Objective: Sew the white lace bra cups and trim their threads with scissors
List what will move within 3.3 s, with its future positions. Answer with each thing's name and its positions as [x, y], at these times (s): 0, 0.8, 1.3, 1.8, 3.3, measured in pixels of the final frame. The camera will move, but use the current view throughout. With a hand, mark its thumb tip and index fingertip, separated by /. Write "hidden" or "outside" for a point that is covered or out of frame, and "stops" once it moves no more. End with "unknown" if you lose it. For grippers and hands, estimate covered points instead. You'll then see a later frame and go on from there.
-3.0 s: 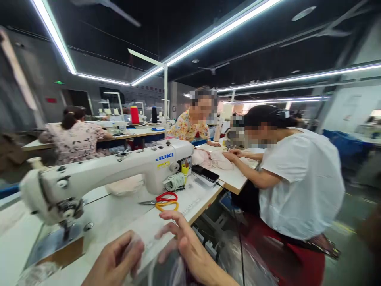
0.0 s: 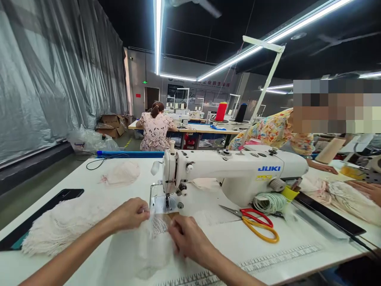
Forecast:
sheer white mesh lining piece: [154, 242] [167, 248] [170, 243] [168, 229] [169, 214]
white lace bra cup: [159, 226] [159, 226] [167, 223] [167, 221] [168, 212]
left hand: [150, 217]/[144, 222] [147, 229]/[149, 224] [162, 224]/[163, 215] [158, 221]/[167, 221] [166, 214]/[167, 223]
right hand: [173, 230]/[173, 238] [195, 232]/[194, 231] [178, 227]/[175, 227] [168, 238]/[170, 226] [172, 223]/[176, 223]

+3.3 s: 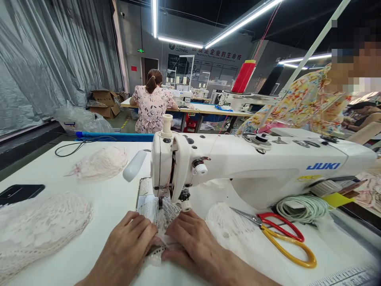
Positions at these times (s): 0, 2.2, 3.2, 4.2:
sheer white mesh lining piece: [159, 230] [163, 225] [157, 205] [157, 203]
white lace bra cup: [159, 224] [163, 221] [156, 203] [156, 202]
left hand: [154, 230]/[156, 243] [157, 245]/[164, 243] [156, 224]/[162, 226] [156, 230]/[164, 228]
right hand: [162, 252]/[170, 243] [161, 270]/[165, 223] [163, 259]/[174, 231] [175, 258]/[168, 230]

